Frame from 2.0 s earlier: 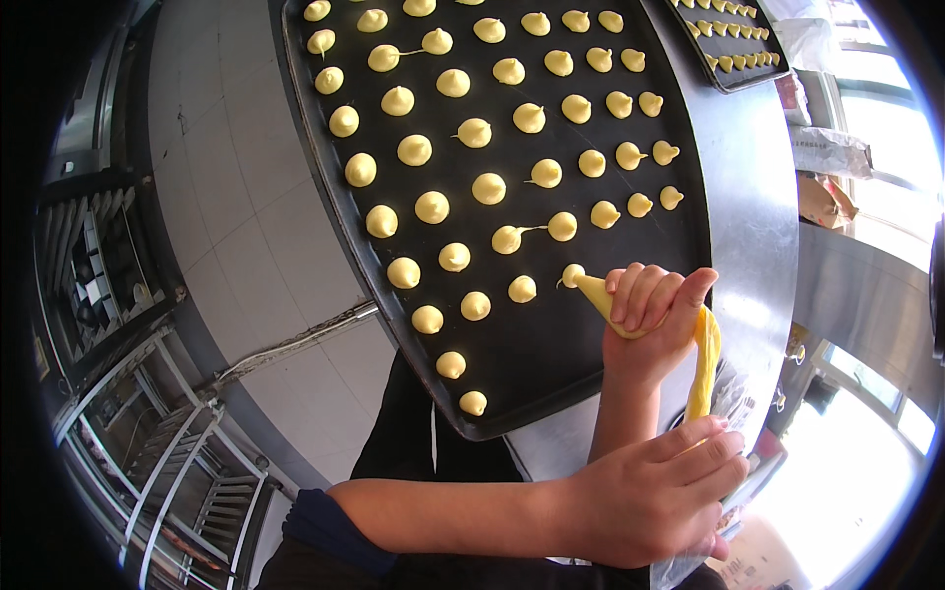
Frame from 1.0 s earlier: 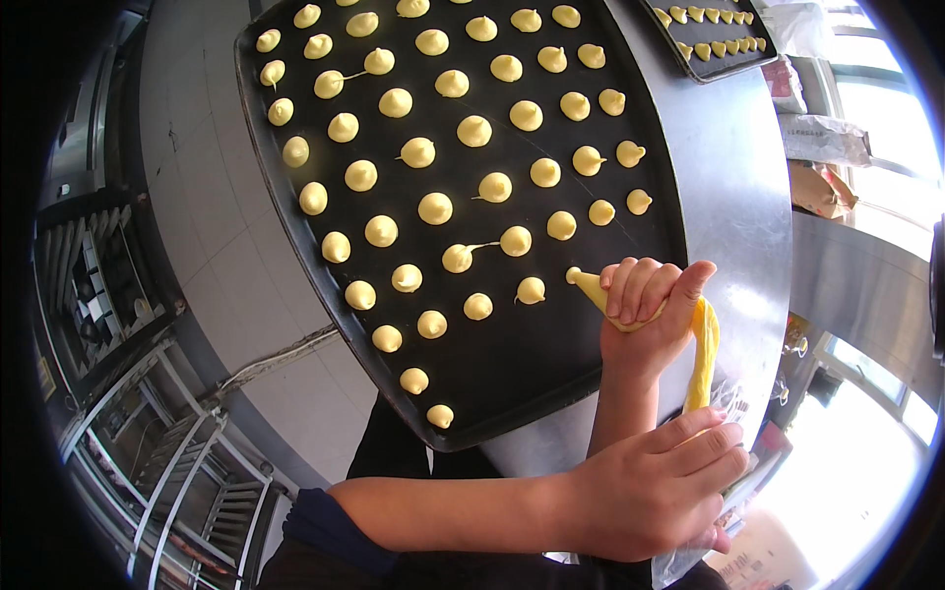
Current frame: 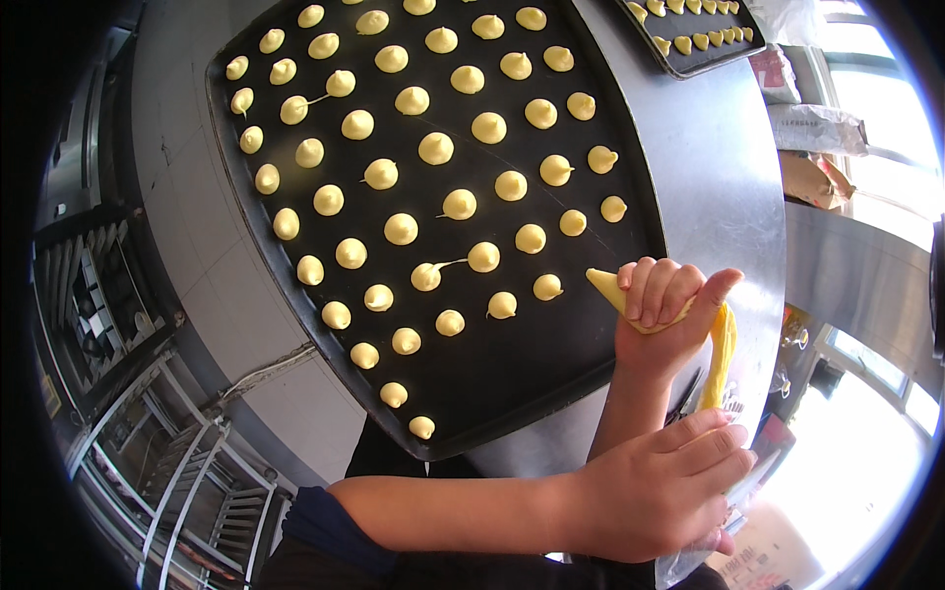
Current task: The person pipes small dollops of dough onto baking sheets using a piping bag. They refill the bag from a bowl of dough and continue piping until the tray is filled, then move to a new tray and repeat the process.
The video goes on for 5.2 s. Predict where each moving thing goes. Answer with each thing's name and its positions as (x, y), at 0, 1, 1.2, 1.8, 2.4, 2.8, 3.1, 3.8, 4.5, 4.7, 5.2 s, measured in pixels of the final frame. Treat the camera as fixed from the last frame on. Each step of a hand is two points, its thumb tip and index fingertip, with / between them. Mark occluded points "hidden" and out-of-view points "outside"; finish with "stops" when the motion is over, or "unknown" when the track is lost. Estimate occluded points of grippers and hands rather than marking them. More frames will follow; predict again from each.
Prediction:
clear piping bag with yellow dough: (647, 304) (679, 307) (719, 312) (682, 282) (732, 320) (504, 437) (458, 421) (464, 419) (508, 402) (506, 402) (516, 408)
left hand: (729, 539)/(707, 499) (737, 539)/(714, 497) (740, 541)/(723, 498) (749, 498)/(712, 466) (744, 576)/(722, 534) outside outside outside outside outside outside/(592, 589)
right hand: (738, 276)/(669, 321) (785, 299)/(715, 290) (809, 304)/(759, 299) (750, 253)/(693, 295) (823, 350)/(788, 261) (598, 417)/(517, 444) (525, 375)/(476, 419) (536, 377)/(481, 416) (586, 362)/(522, 400) (584, 357)/(525, 398) (612, 360)/(538, 404)

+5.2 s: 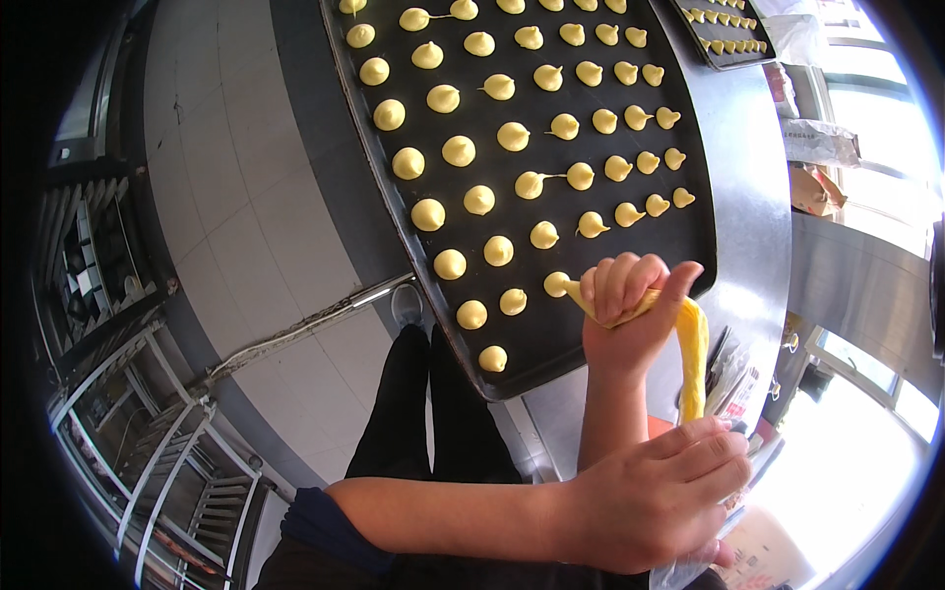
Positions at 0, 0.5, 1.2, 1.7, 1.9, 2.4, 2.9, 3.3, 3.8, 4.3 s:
clear piping bag with yellow dough: (623, 307) (655, 282) (661, 277) (778, 416) (697, 556) (687, 582) outside (724, 578) (729, 549) (707, 525)
left hand: (733, 546)/(706, 504) (748, 523)/(722, 483) (762, 507)/(731, 476) outside/(768, 571) outside/(770, 581) outside/(726, 576) outside/(735, 570) outside/(739, 589) (698, 584)/(708, 585) (707, 510)/(713, 487)
right hand: (699, 263)/(634, 312) (710, 257)/(646, 297) (698, 243)/(649, 292) (762, 330)/(719, 300) (680, 466)/(695, 422) (675, 557)/(690, 559) (711, 581)/(719, 573) (721, 565)/(717, 559) (753, 517)/(749, 523) (762, 506)/(758, 510)

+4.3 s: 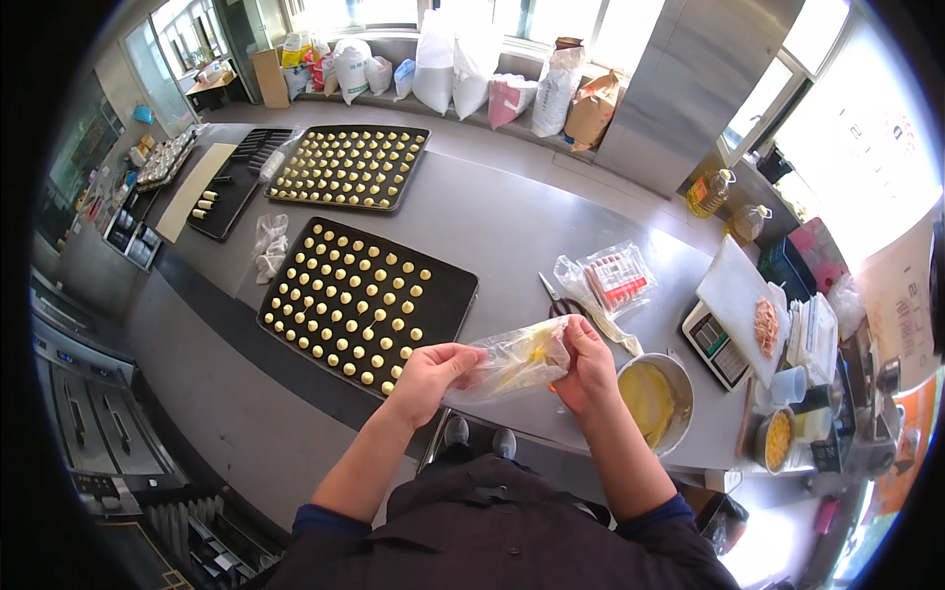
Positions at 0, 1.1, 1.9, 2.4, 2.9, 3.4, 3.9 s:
clear piping bag with yellow dough: (512, 363) (531, 386) (564, 404) (534, 431) (539, 431) (537, 433) (541, 390)
white dough scraper: hidden (647, 431) (663, 388) (648, 405) (621, 412) (597, 419) (690, 380)
steel mixing bowl of dough: (650, 404) (650, 404) (647, 405) (633, 418) stops
left hand: (469, 357)/(476, 347) (493, 338)/(525, 350) (613, 377)/(603, 381) (589, 406)/(576, 413) (589, 402)/(581, 404) (587, 400)/(582, 403) (529, 349)/(543, 350)
right hand: (575, 316)/(563, 322) (589, 386)/(569, 384) (663, 410)/(666, 404) (641, 421)/(642, 418) (615, 417)/(619, 409) (601, 416)/(597, 402) (703, 376)/(705, 354)

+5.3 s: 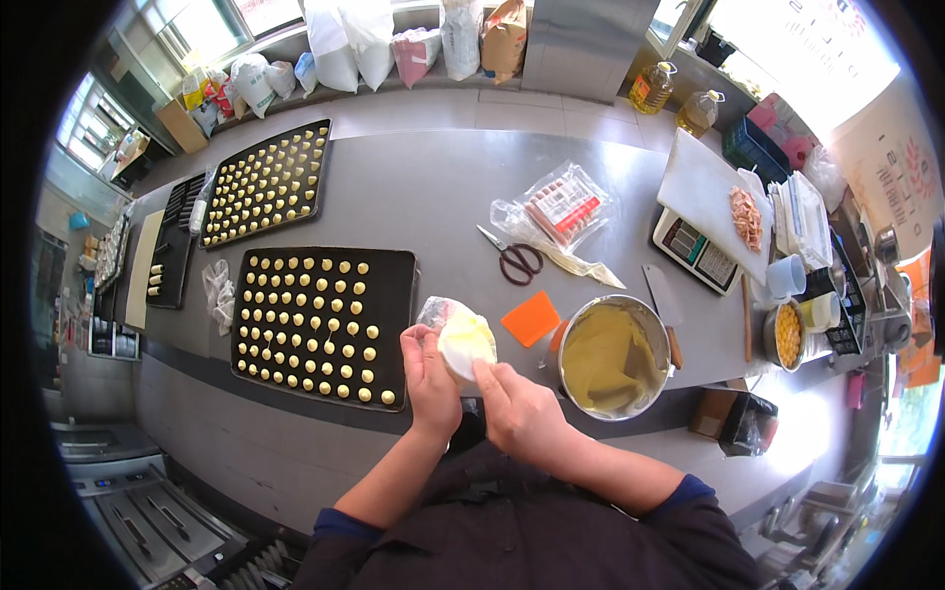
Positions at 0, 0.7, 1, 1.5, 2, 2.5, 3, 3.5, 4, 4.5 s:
clear piping bag with yellow dough: (456, 330) (468, 337) (465, 341) (421, 334) (430, 286) (463, 240) (466, 252) (463, 328) (467, 331) (483, 327)
orange plastic scraper: (532, 319) (532, 319) (532, 319) (532, 319) (532, 319) (532, 319) (527, 319) (525, 348) (524, 378) (458, 390)
white dough scraper: (468, 351) (622, 360) (639, 353) stops
left hand: (425, 335)/(430, 331) (425, 320)/(432, 313) (413, 312)/(428, 302) (360, 286)/(381, 279) (359, 259)/(366, 258) (462, 180)/(470, 176) (445, 306)/(448, 300) (463, 399)/(463, 388) (470, 410)/(468, 389) (488, 410)/(490, 400)
right hand: (494, 396)/(479, 363) (632, 346)/(637, 344) (510, 342)/(492, 332) (473, 337)/(452, 331) (515, 280)/(524, 285) (505, 356)/(528, 332) (538, 353)/(533, 317) (518, 393)/(521, 348) (536, 400)/(526, 378) (475, 396)/(466, 386)

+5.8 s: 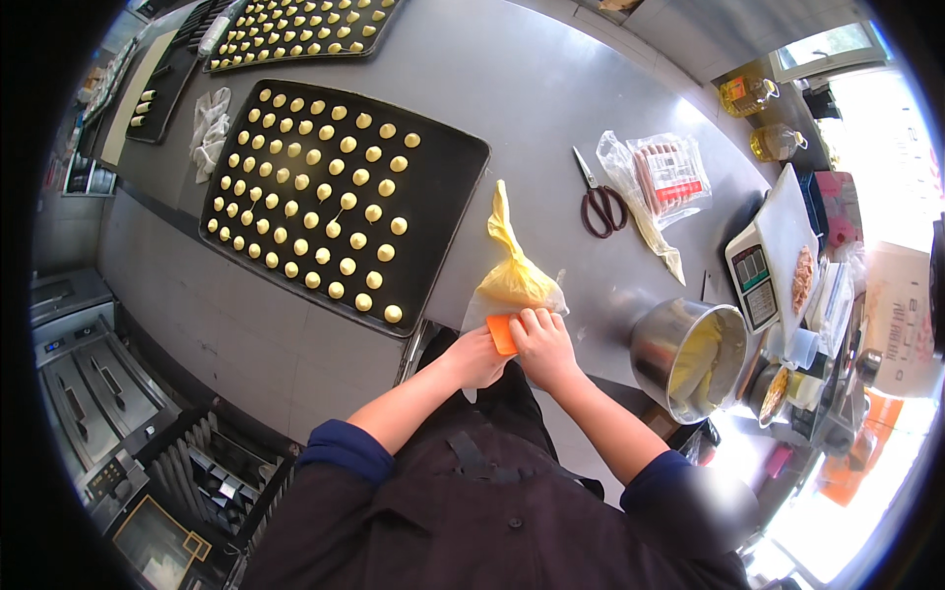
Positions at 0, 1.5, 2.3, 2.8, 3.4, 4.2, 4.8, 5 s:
clear piping bag with yellow dough: (514, 277) (521, 256) (519, 255) (519, 251) (538, 224) (571, 217) (416, 179) (420, 172)
orange plastic scraper: (508, 333) (521, 291) (578, 273) (608, 279) (605, 285) (601, 293) stops
left hand: (499, 360)/(518, 347) (481, 367)/(508, 343) (513, 360)/(551, 332) (493, 313)/(501, 303) (534, 133)/(526, 143) (617, 216)/(575, 214) (611, 210)/(585, 215) (563, 207)/(548, 187)
right hand: (523, 341)/(517, 323) (535, 305)/(534, 290) (592, 274)/(593, 263) (576, 321)/(613, 298) (582, 211)/(559, 180) (479, 234)/(457, 217) (428, 144)/(412, 150) (444, 120)/(420, 148)

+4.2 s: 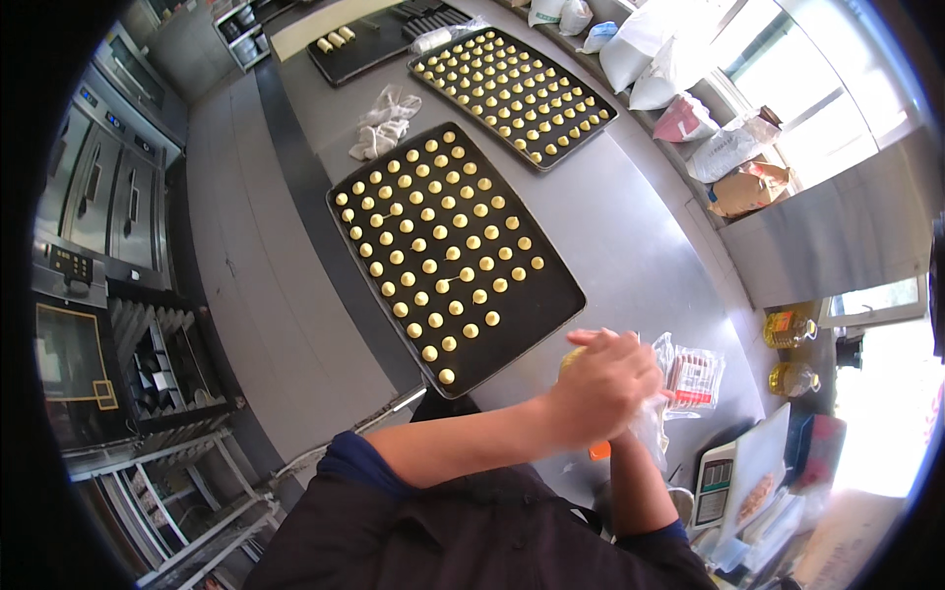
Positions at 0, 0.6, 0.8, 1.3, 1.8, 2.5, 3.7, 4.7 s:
clear piping bag with yellow dough: (638, 389) (553, 310) (554, 304) (549, 309) (544, 307) (542, 306) (565, 295) (598, 295)
left hand: (662, 400)/(641, 389) (667, 398)/(649, 393) (645, 385)/(637, 368) (632, 373)/(620, 373) (628, 362)/(617, 365) (623, 359)/(611, 366) (643, 362)/(634, 345) (653, 370)/(643, 362)
right hand: (583, 372)/(569, 351) (580, 298)/(558, 287) (596, 288)/(565, 289) (592, 298)/(559, 312) (580, 292)/(555, 311) (576, 289)/(554, 312) (619, 282)/(580, 300) (668, 287)/(613, 295)

